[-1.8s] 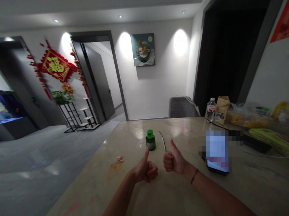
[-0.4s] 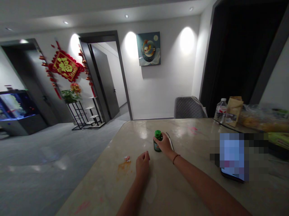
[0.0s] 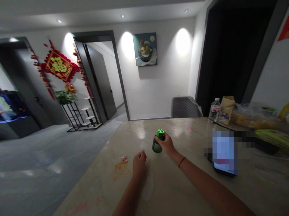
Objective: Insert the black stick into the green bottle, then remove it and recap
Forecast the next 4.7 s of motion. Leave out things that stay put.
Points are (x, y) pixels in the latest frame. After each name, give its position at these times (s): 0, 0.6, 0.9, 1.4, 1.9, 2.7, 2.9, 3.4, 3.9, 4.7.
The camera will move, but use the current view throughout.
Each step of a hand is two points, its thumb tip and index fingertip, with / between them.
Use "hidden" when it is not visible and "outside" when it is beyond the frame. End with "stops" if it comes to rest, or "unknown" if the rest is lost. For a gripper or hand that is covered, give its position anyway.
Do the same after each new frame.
dark green glass bottle: (157, 145) (162, 161) (161, 170) (161, 173) (162, 174) (163, 174) (162, 175) (162, 177) (160, 177) (162, 175)
shiny green bottle cap: (160, 134) (163, 145) (162, 150) (164, 154) (167, 156) (170, 158) (169, 159) (169, 161) (165, 160) (168, 157)
left hand: (144, 151)/(146, 159) (153, 157)/(158, 158) (155, 160)/(163, 161) (154, 165)/(163, 165) (154, 164)/(165, 168) (156, 164)/(164, 167) (155, 164)/(165, 168) (156, 165)/(166, 170) (155, 166)/(165, 170) (155, 166)/(163, 167)
right hand: (156, 137)/(159, 137) (158, 152)/(160, 149) (157, 159)/(156, 152) (161, 156)/(160, 150) (162, 156)/(164, 154) (165, 158)/(162, 152) (166, 160)/(159, 152) (167, 165)/(161, 148) (169, 168)/(161, 151) (165, 166)/(161, 151)

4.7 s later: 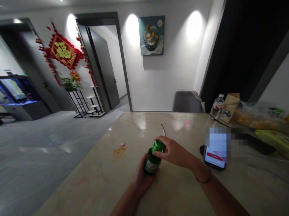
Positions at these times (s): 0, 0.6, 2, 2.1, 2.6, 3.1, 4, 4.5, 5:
dark green glass bottle: (153, 162) (152, 161) (152, 162) (152, 162) (152, 161) (152, 161) (159, 145) (162, 147) (162, 148)
shiny green bottle cap: (158, 148) (160, 147) (160, 147) (160, 147) (159, 147) (161, 146) (167, 135) (171, 136) (171, 136)
left hand: (148, 154)/(155, 156) (148, 153)/(153, 152) (148, 154)/(153, 154) (148, 154)/(154, 155) (148, 154)/(154, 155) (148, 154)/(152, 154) (153, 139)/(163, 142) (157, 141)/(166, 144) (158, 141)/(166, 144)
right hand: (155, 155)/(154, 142) (155, 146)/(154, 141) (157, 150)/(154, 136) (159, 150)/(154, 137) (160, 153)/(154, 137) (158, 151)/(154, 134) (165, 137)/(161, 129) (168, 138)/(164, 130) (172, 140)/(167, 127)

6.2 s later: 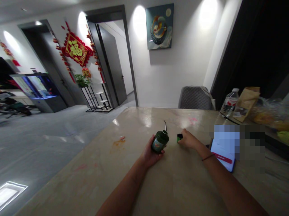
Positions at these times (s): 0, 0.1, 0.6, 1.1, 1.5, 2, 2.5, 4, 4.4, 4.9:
dark green glass bottle: (160, 142) (160, 142) (160, 142) (160, 140) (161, 142) (162, 143) (154, 139) stops
short white stick: hidden hidden hidden hidden hidden (165, 131) (165, 131) (162, 125) (156, 120) (154, 123)
left hand: (154, 135)/(163, 141) (154, 136)/(163, 141) (154, 135)/(163, 140) (155, 134)/(158, 132) (158, 144)/(159, 137) (146, 150)/(151, 149) (144, 152)/(150, 148) stops
right hand: (180, 142)/(180, 135) (180, 145)/(180, 138) (163, 144)/(162, 131) (161, 142)/(162, 127) (162, 145)/(162, 131) (161, 151)/(160, 139) (153, 147)/(155, 139) (168, 120)/(166, 120) (161, 114)/(157, 112) (155, 118)/(153, 114)

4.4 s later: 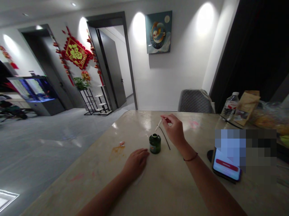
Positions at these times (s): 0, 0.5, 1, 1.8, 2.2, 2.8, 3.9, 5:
long thin black stick: (165, 137) (165, 137) (165, 137) (165, 137) (165, 137) (162, 143) (164, 147) (165, 142)
short white stick: (158, 125) (156, 128) (155, 133) (154, 135) stops
right hand: (164, 119)/(159, 117) (157, 123)/(155, 119) (154, 130)/(152, 122) (155, 134)/(153, 133) (157, 133)/(154, 131) (168, 147)/(166, 145) (171, 158)/(171, 158) (168, 146)/(168, 143)

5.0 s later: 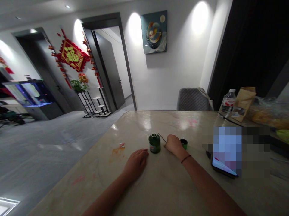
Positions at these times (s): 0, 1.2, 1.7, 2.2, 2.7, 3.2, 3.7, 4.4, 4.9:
dark green glass bottle: (154, 144) (154, 144) (154, 144) (154, 144) (155, 143) (155, 139) (158, 129) stops
long thin black stick: (165, 141) (165, 119) (159, 126) (159, 125) (159, 125) (160, 122) (164, 116) stops
right hand: (167, 145)/(167, 142) (163, 123)/(164, 124) (158, 132)/(158, 133) (170, 134)/(171, 131) (152, 151)/(154, 136) (150, 145)/(155, 138) (153, 134)/(161, 129) (154, 134)/(160, 127) (156, 135)/(160, 126)

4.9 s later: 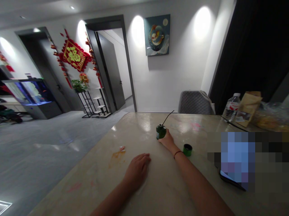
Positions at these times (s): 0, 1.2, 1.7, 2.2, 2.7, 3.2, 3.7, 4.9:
shiny green bottle cap: (187, 150) (187, 150) (187, 150) (187, 150) (187, 150) (187, 150) (187, 150) (176, 141)
long thin black stick: (167, 118) (160, 116) (160, 115) (160, 115) (160, 115) (159, 115) (161, 111) (177, 155)
short white stick: hidden hidden hidden hidden hidden hidden (158, 119) (174, 166)
left hand: (145, 165)/(151, 162) (148, 163)/(152, 162) (147, 164)/(151, 162) (146, 161)/(147, 145) (141, 154)/(142, 145) (138, 152)/(138, 161) (136, 150)/(138, 159) (138, 152)/(138, 160)
right hand: (159, 139)/(163, 129) (157, 139)/(164, 128) (157, 138)/(164, 128) (165, 142)/(168, 126) (164, 145)/(161, 133) (156, 124)/(157, 123) (158, 112)/(160, 113) (178, 146)/(175, 141)

